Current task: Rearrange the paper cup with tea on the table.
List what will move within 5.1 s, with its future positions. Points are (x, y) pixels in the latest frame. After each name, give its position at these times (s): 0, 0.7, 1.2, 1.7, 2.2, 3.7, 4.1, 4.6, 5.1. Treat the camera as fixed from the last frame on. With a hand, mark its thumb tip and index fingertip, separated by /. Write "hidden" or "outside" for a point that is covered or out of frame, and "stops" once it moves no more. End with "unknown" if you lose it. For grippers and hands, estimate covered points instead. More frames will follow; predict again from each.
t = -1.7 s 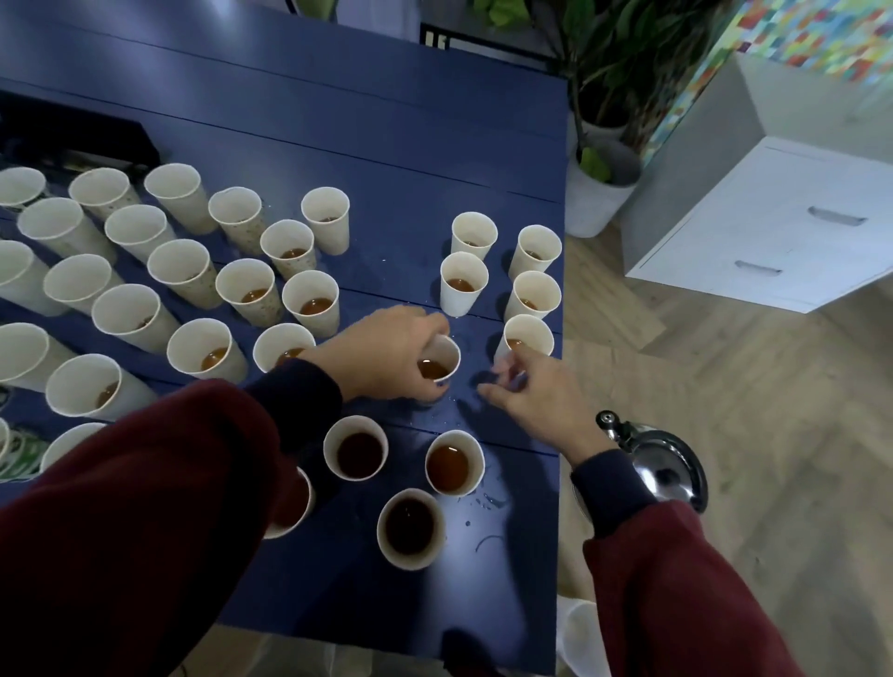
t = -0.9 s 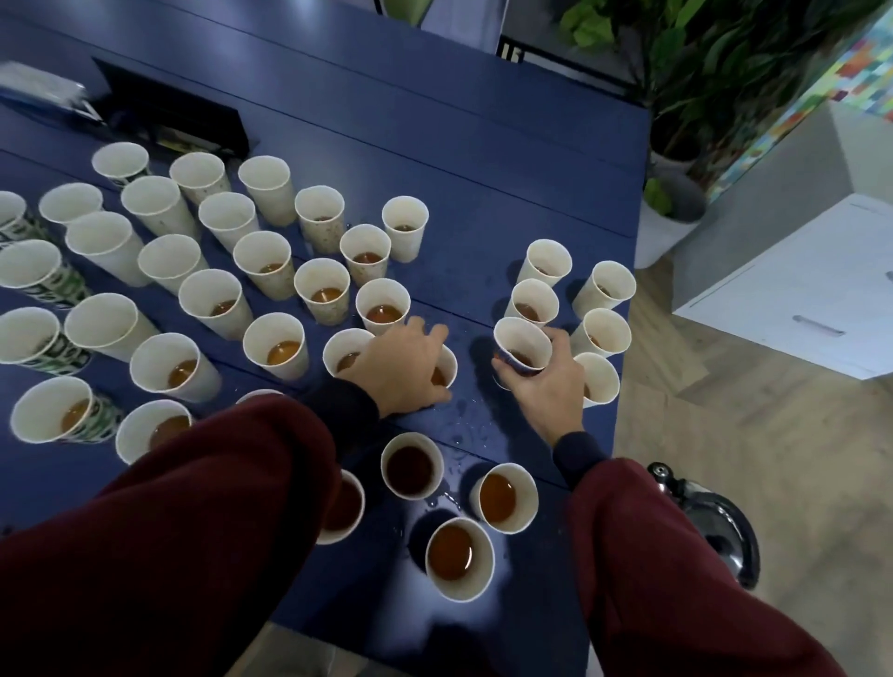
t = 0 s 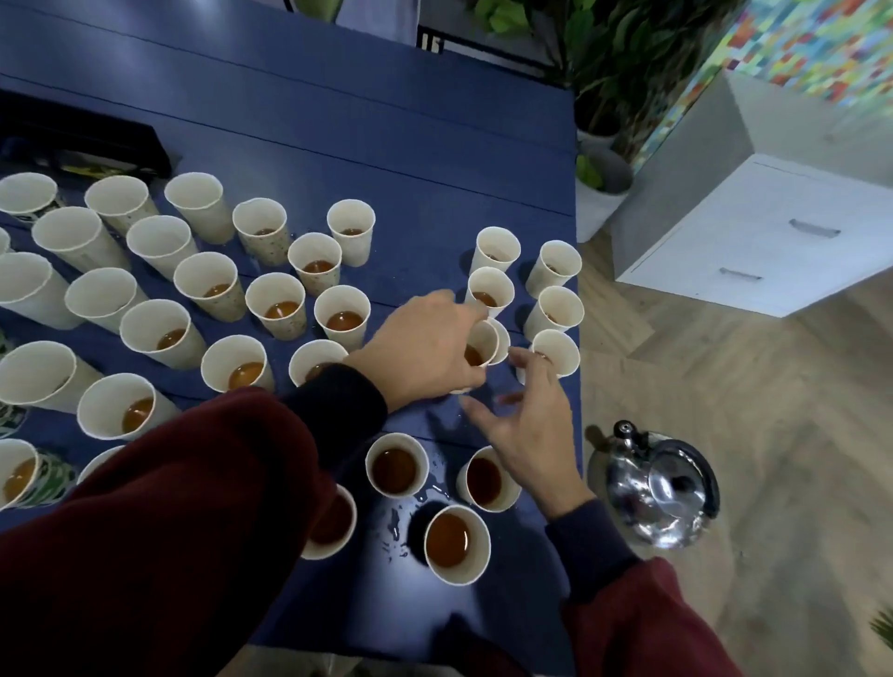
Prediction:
white paper cup of tea: (476, 346) (580, 399) (551, 418) stops
white paper cup of tea: (487, 479) (487, 479) (487, 479) (487, 479) (506, 485) (479, 405) stops
white paper cup of tea: (396, 465) (396, 465) (396, 465) (396, 465) (396, 465) (409, 463) (429, 444) (524, 523) (558, 500)
left hand: (487, 366)/(474, 327) (499, 379)/(463, 325) (507, 372)/(467, 329) (493, 410)/(465, 392) (508, 511)/(511, 461) (420, 485)/(420, 436) (439, 472)/(435, 425) (555, 612)/(539, 502) (488, 586)/(470, 494)
right hand: (459, 400)/(502, 352) (549, 411)/(581, 389) (527, 435)/(556, 407) (532, 464)/(562, 426) (520, 525)/(545, 488) (444, 429)/(482, 403) (482, 474)/(495, 453) (476, 544)/(513, 507) (526, 515)/(558, 493)

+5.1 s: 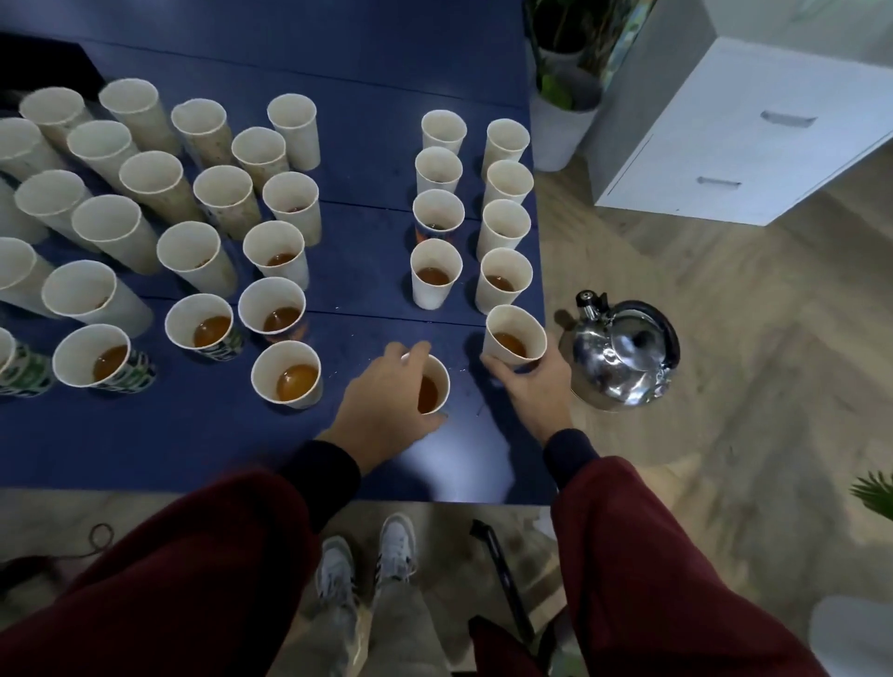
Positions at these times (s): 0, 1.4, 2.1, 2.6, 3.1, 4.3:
printed paper cup of tea: (427, 385) (400, 352) (424, 334) stops
white paper cup of tea: (287, 375) (274, 370) (291, 369) (297, 343) (353, 333) (357, 325)
printed paper cup of tea: (274, 310) (274, 310) (274, 310) (274, 310) (282, 303) (297, 272)
left hand: (450, 414)/(428, 340) (317, 357)/(272, 309) (315, 389)/(279, 338) (317, 379)/(295, 317) (291, 323)/(256, 279) (311, 289)/(264, 248)
right hand: (484, 357)/(513, 336) (370, 372)/(411, 334) (388, 357)/(448, 311) (279, 395)/(313, 289) (349, 365)/(351, 301) (295, 325)/(326, 233)

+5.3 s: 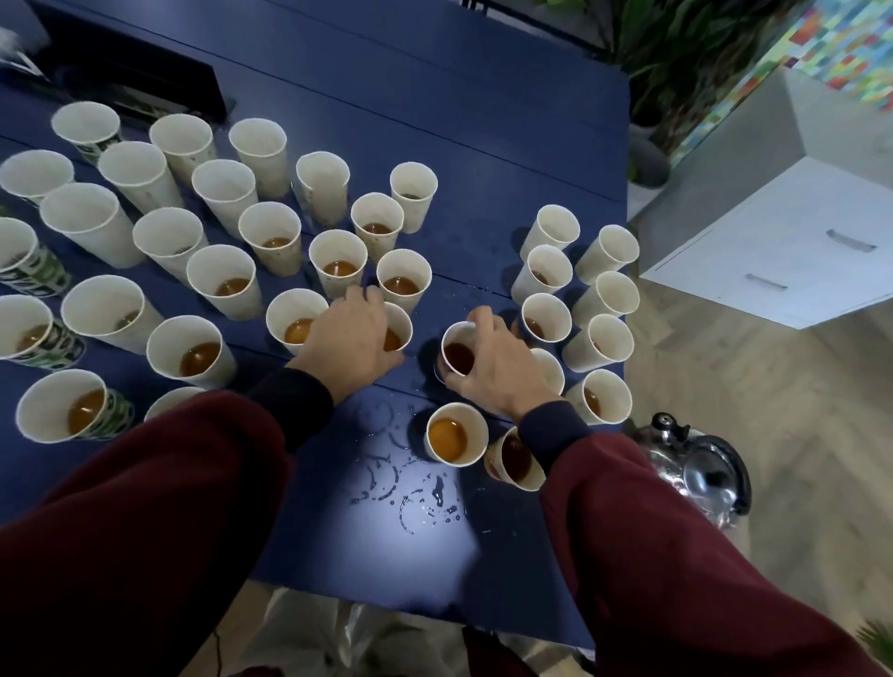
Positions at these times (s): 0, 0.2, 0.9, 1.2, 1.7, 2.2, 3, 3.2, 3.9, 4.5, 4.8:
white paper cup of tea: (393, 328) (395, 330) (401, 329) (422, 307) (474, 279) (482, 293) (473, 297) (479, 301) stops
white paper cup of tea: (403, 278) (403, 278) (403, 278) (403, 278) (410, 278) (416, 279) (420, 277) (424, 273) (474, 216) (480, 250) (480, 251)
left hand: (405, 352)/(374, 302) (404, 350)/(379, 303) (414, 343)/(396, 300) (430, 323)/(416, 276) (474, 275)/(467, 217) (419, 295)/(413, 241) (425, 280)/(416, 251) (430, 279)/(420, 250) (481, 215)/(471, 185) (443, 192)/(431, 172) (432, 212)/(424, 162)
right hand: (442, 370)/(469, 327) (440, 374)/(468, 331) (435, 381)/(471, 321) (407, 352)/(447, 271) (454, 290)/(484, 243) (473, 295)/(486, 258) (450, 310)/(481, 268) (460, 289)/(493, 245) (444, 243)/(482, 176) (473, 257)/(485, 225) (457, 256)/(488, 222)

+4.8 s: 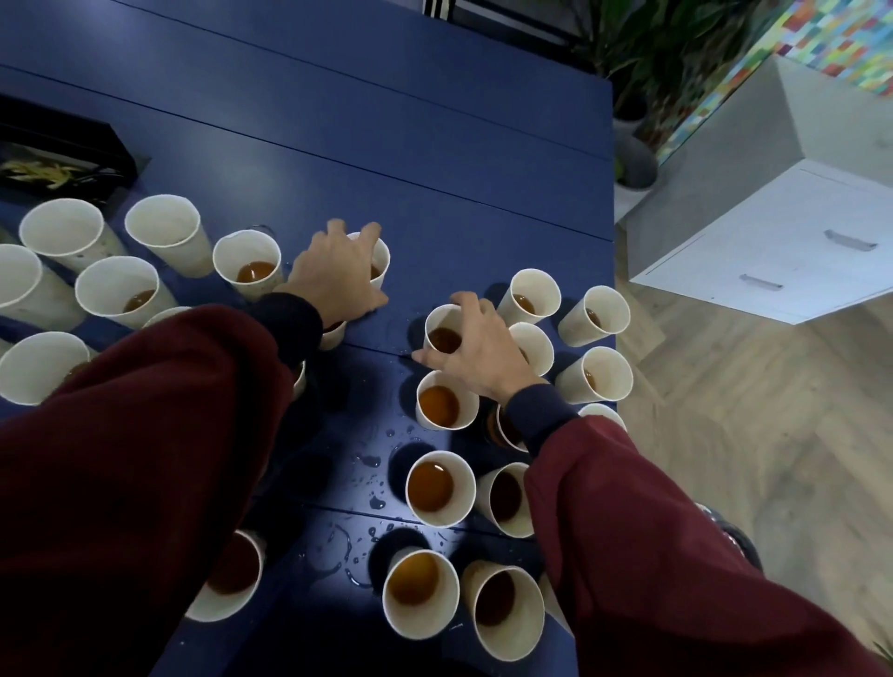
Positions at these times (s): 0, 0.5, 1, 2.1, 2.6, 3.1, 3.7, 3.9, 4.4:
white paper cup of tea: (374, 261) (383, 266) (477, 275) (463, 274) stops
green patterned paper cup of tea: (227, 574) (227, 574) (227, 574) (227, 574) (227, 574) (208, 571) (271, 589) (306, 574) (305, 577)
green patterned paper cup of tea: hidden hidden hidden hidden (77, 621) (77, 621) (105, 626) (134, 628) (180, 586)
left hand: (384, 297)/(370, 235) (382, 284)/(378, 243) (475, 296)/(486, 258) (399, 272)/(361, 235) (128, 394)/(103, 371) (62, 564)/(27, 520) (127, 658)/(65, 594) (150, 660)/(93, 601) (193, 622)/(166, 551)
right hand: (415, 352)/(452, 300) (423, 347)/(465, 297) (527, 323)/(556, 306) (509, 330)/(537, 307) (295, 430)/(328, 397) (145, 622)/(240, 530) (238, 621)/(288, 563) (279, 601)/(322, 540) (234, 631)/(292, 500)

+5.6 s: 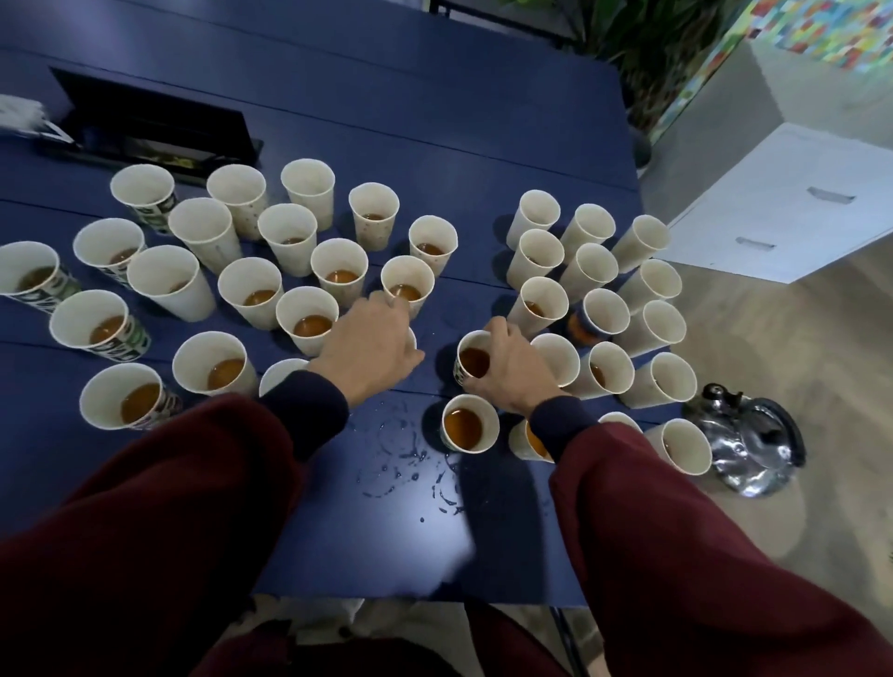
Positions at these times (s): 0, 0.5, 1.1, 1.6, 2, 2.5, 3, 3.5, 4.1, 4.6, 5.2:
white paper cup of tea: (406, 342) (402, 343) (408, 345) (416, 332) (448, 308) (453, 264) (475, 263) (468, 299) stops
speckled paper cup of tea: (406, 282) (406, 282) (406, 282) (406, 282) (406, 282) (413, 282) (420, 282) (421, 285) (391, 214) (392, 190) (439, 202)
speckled paper cup of tea: (431, 243) (431, 243) (431, 243) (431, 243) (431, 243) (431, 243) (431, 243) (431, 243) (431, 245) (443, 244) (471, 253)
left hand: (423, 348)/(398, 311) (412, 361)/(391, 316) (417, 369)/(403, 315) (423, 351)/(411, 306) (458, 322)/(447, 278) (463, 281)/(450, 227) (428, 301)/(414, 256) (428, 296)/(421, 244) (395, 209)/(380, 171) (396, 186)/(377, 150) (448, 198)/(426, 171)
right hand: (464, 379)/(486, 337) (455, 388)/(503, 351) (448, 422)/(491, 390) (440, 425)/(484, 397) (445, 355)/(477, 292) (422, 296)/(450, 247) (464, 262)/(494, 245) (453, 310)/(482, 284) (432, 245)/(447, 199) (431, 250)/(446, 221) (458, 256)/(479, 230)

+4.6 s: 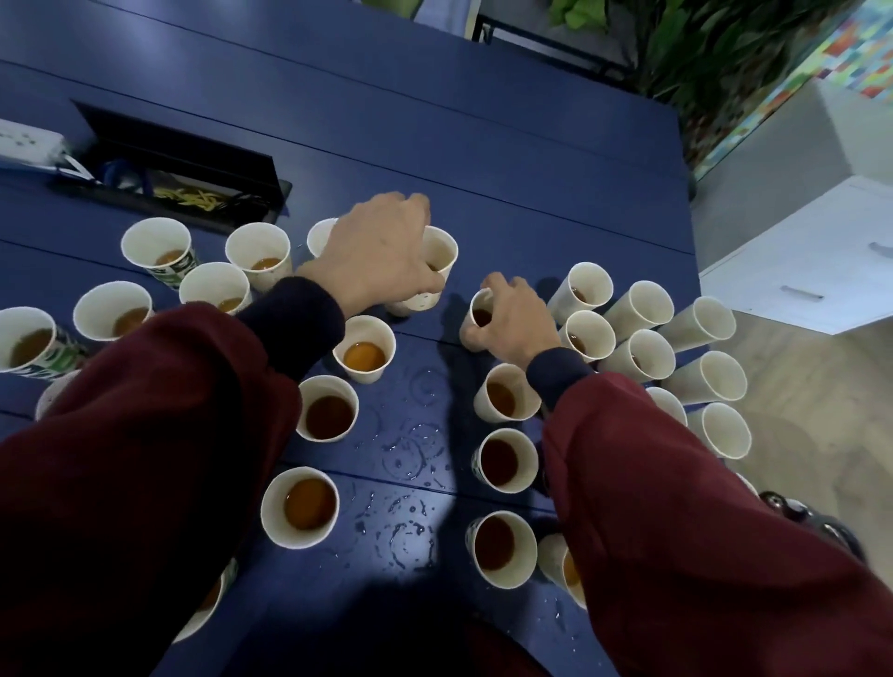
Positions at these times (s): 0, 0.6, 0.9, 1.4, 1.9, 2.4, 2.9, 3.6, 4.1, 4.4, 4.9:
speckled paper cup of tea: (430, 265) (482, 273) (496, 269) (540, 263) (536, 272) (526, 273) stops
speckled paper cup of tea: (480, 318) (512, 330) (515, 325) (524, 326) (524, 326) (533, 326) (536, 323) (527, 327) stops
left hand: (437, 273)/(418, 230) (493, 280)/(470, 245) (507, 273)/(486, 239) (542, 278)/(537, 242) (567, 281)/(526, 236) (555, 354)/(527, 295) (548, 343)/(536, 299) (522, 321)/(493, 284) (326, 313)/(306, 287) (280, 272)/(263, 264) (340, 261)/(332, 220)
right hand: (467, 331)/(486, 296) (497, 338)/(522, 308) (485, 341)/(526, 303) (581, 320)/(601, 298) (575, 325)/(604, 302) (569, 342)/(598, 316) (567, 341)/(596, 315) (572, 331)/(614, 304) (441, 349)/(472, 329) (362, 336)/(390, 316) (364, 289)/(402, 239)

